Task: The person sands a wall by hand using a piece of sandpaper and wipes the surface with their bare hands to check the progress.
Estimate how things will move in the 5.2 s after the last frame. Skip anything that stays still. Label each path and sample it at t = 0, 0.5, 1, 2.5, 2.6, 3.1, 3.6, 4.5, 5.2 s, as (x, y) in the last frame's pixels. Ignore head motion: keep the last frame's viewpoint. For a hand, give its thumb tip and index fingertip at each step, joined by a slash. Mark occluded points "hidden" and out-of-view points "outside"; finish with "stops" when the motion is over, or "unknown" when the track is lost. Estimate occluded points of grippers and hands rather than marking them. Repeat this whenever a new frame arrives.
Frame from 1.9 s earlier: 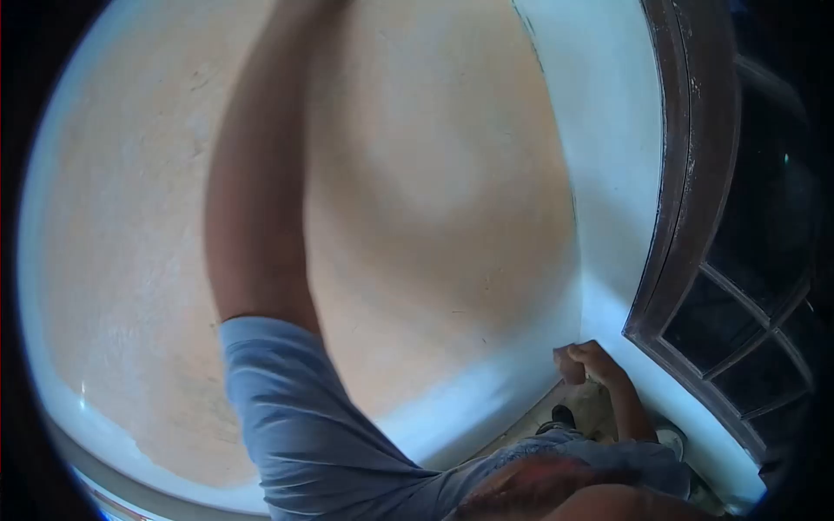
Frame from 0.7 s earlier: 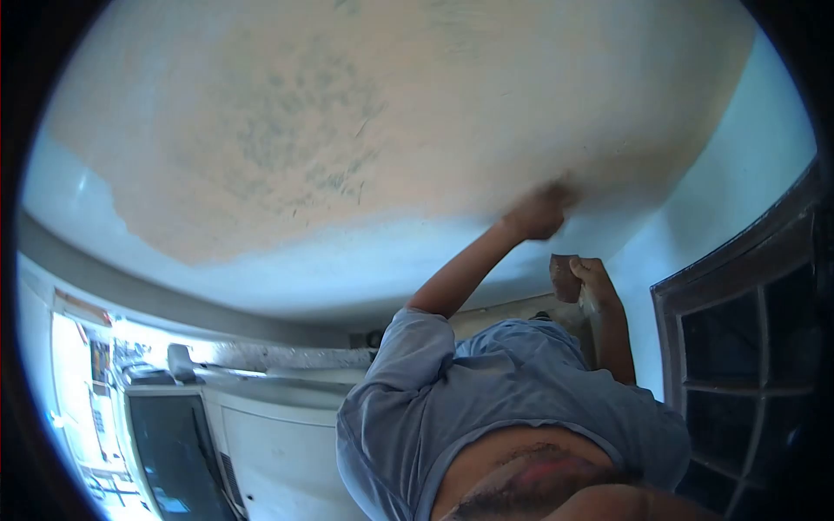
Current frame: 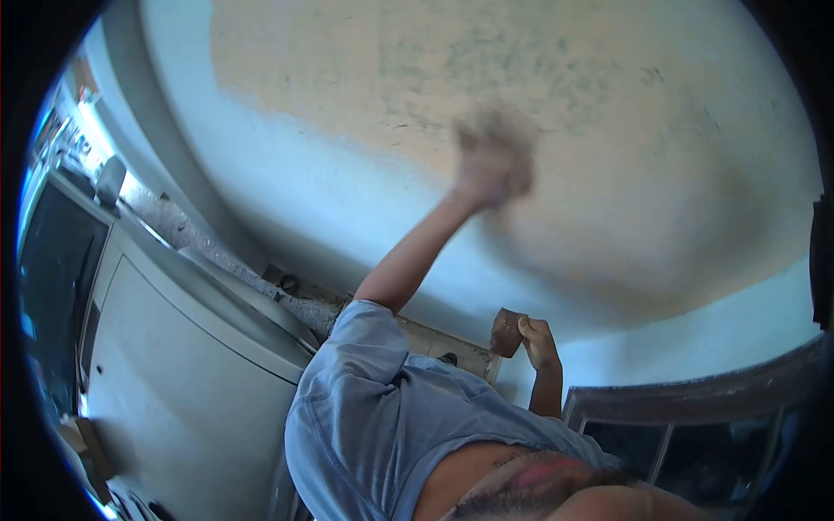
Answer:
folded piece of sandpaper: (507, 332) (483, 283) (435, 249) (245, 54) hidden hidden hidden (413, 94) (343, 13)
left hand: (520, 167)/(515, 124) (466, 213)/(457, 176) (436, 257)/(433, 259) (248, 60)/(246, 43) outside outside outside (421, 99)/(423, 78) (351, 30)/(347, 4)
right hand: (523, 316)/(508, 324) (503, 279)/(490, 271) (445, 249)/(442, 234) (604, 198)/(635, 182) (603, 200)/(636, 185) (606, 195)/(639, 184) (601, 195)/(634, 182) (608, 202)/(632, 187) (606, 200)/(631, 185)

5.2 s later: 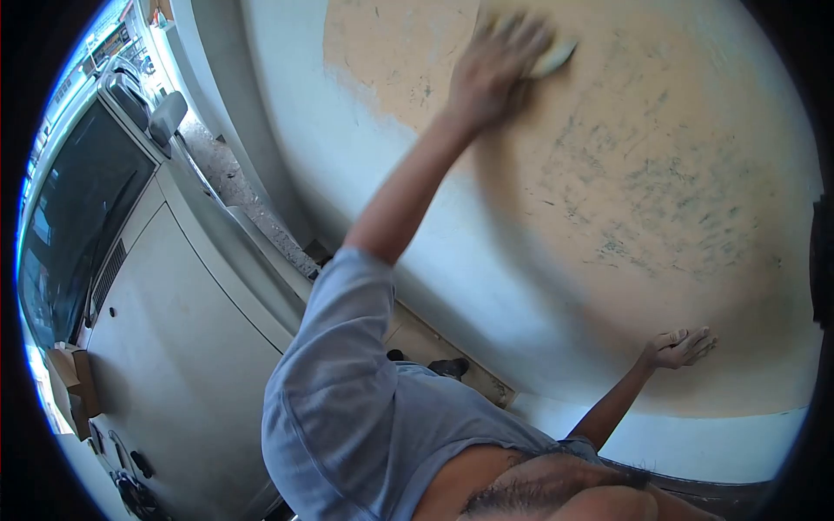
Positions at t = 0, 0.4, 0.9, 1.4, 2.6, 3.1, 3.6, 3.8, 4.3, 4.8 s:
folded piece of sandpaper: (534, 49) hidden hidden hidden (448, 158) (441, 129) (420, 117) outside outside outside
left hand: (535, 74)/(546, 42) outside outside outside (453, 146)/(457, 125) (449, 118)/(449, 95) (428, 118)/(429, 96) outside outside outside

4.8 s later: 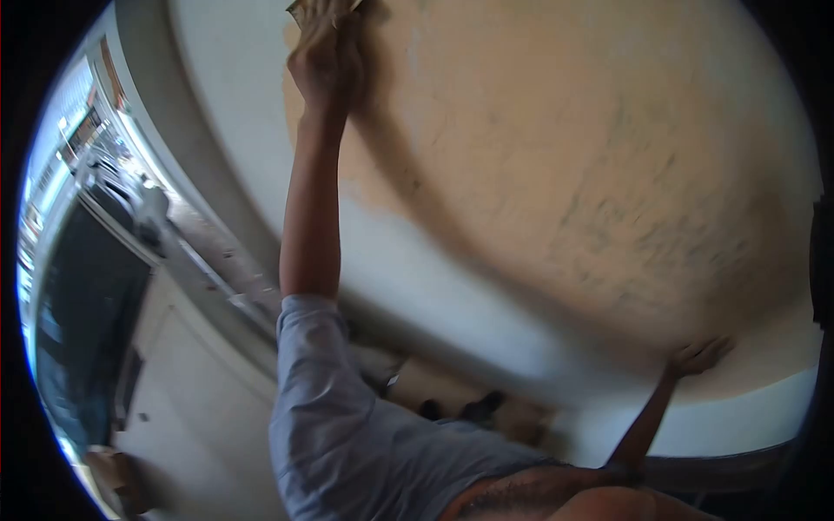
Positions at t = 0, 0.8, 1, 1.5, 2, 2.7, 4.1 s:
folded piece of sandpaper: (319, 9) (449, 211) (445, 167) outside outside (582, 238) (631, 388)
left hand: (349, 37)/(343, 10) (448, 194)/(451, 175) (407, 8)/outside (417, 27)/outside (467, 15)/outside (581, 245)/(595, 220) (590, 330)/(604, 322)
right hand: (700, 340)/(724, 334) (703, 345)/(728, 336) (701, 343)/(727, 333) (701, 344)/(728, 333) (703, 343)/(728, 334) (704, 342)/(726, 333) (637, 393)/(645, 379)

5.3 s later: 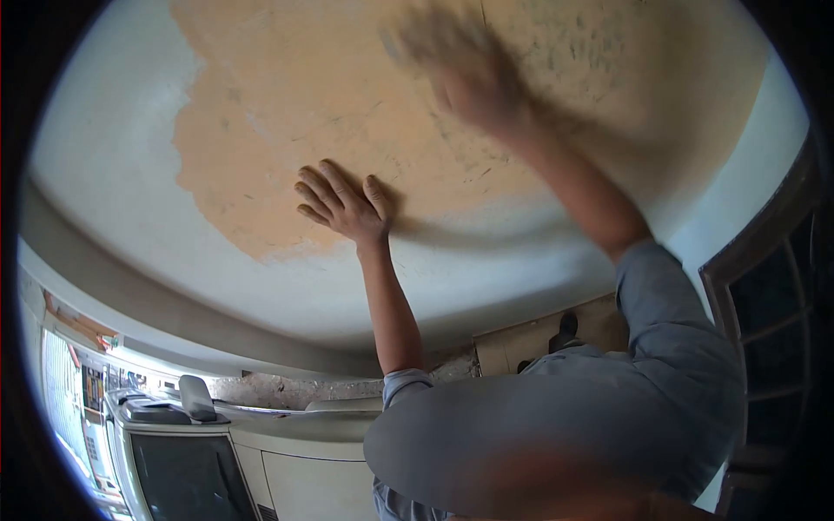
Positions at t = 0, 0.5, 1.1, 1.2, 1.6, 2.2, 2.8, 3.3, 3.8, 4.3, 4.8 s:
folded piece of sandpaper: (420, 39) (417, 76) (491, 81) (503, 82) (515, 86) (531, 93) (605, 135) (649, 117) (667, 127) (681, 136) (710, 156)
left hand: (368, 178)/(320, 165) (366, 178)/(321, 164) (367, 179)/(324, 164) (366, 179)/(323, 164) (365, 179)/(323, 164) (364, 177)/(322, 166) (364, 178)/(319, 166) (444, 154)/(387, 137) (497, 143)/(447, 119) (535, 151)/(494, 126) (657, 124)/(651, 94)
right hand: (434, 72)/(412, 50) (435, 122)/(406, 107) (467, 17)/outside (499, 102)/(480, 81) (539, 13)/outside (526, 107)/(512, 89) (595, 132)/(587, 117) (644, 104)/(635, 84) (660, 115)/(650, 98) (677, 141)/(671, 125) (719, 158)/(716, 152)

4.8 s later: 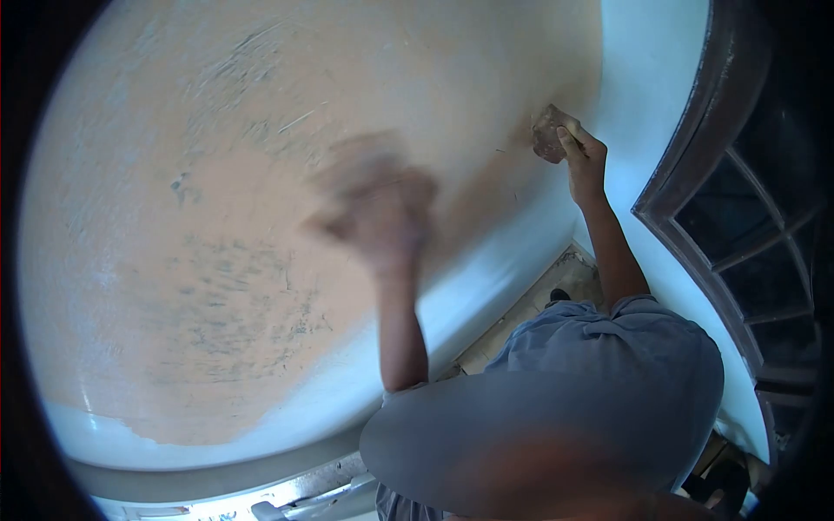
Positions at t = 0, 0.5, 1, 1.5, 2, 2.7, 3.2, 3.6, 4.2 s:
folded piece of sandpaper: (550, 133) (574, 113) (569, 110) (510, 145) (447, 73) (321, 149) (371, 189) (398, 169) (315, 96)
left hand: (414, 192)/(380, 167) (337, 283)/(330, 193) (391, 268)/(345, 225) (354, 346)/(329, 315) (463, 372)/(463, 371) (480, 385)/(481, 388) (483, 384)/(488, 385) (489, 386)/(489, 389) (490, 384)/(487, 383)
right hand: (563, 128)/(560, 118) (586, 115)/(578, 104) (582, 120)/(575, 111) (515, 165)/(506, 146) (438, 94)/(431, 59) (316, 166)/(295, 138) (388, 200)/(367, 181) (392, 180)/(373, 152) (328, 132)/(305, 105)

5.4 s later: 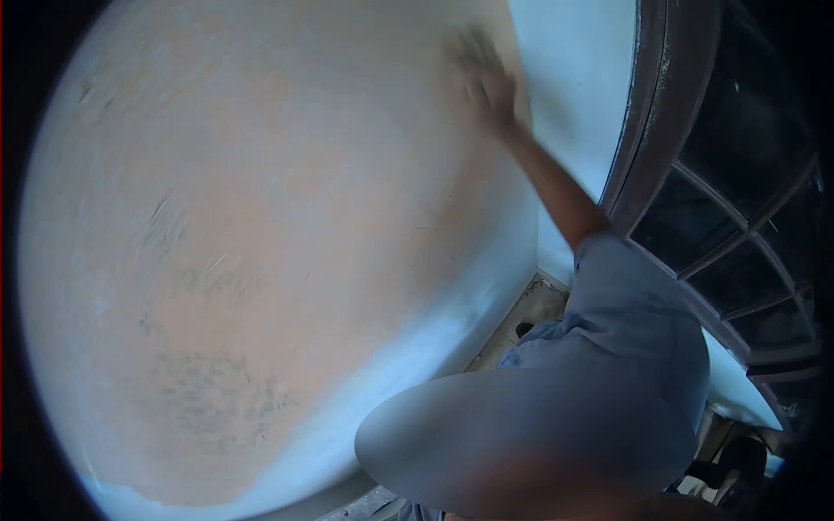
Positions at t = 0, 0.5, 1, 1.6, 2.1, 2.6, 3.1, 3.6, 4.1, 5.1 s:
folded piece of sandpaper: (469, 49) (511, 65) (493, 71) (452, 212) (450, 215) (449, 249) (394, 284) (302, 319) (206, 331) (287, 244)
left hand: (452, 345)/(453, 345) (468, 308)/(467, 308) (474, 334)/(473, 333) (485, 384)/(484, 381) (474, 404)/(475, 404) (470, 423)/(468, 425) (458, 416)/(458, 413) (293, 432)/(278, 428) (259, 439)/(238, 439) (262, 439)/(242, 432)
right hand: (469, 77)/(459, 57) (506, 81)/(500, 64) (483, 101)/(475, 87) (444, 218)/(433, 206) (443, 229)/(434, 216) (440, 245)/(437, 225) (380, 270)/(368, 254) (306, 343)/(287, 323) (221, 358)/(198, 327) (284, 260)/(270, 219)

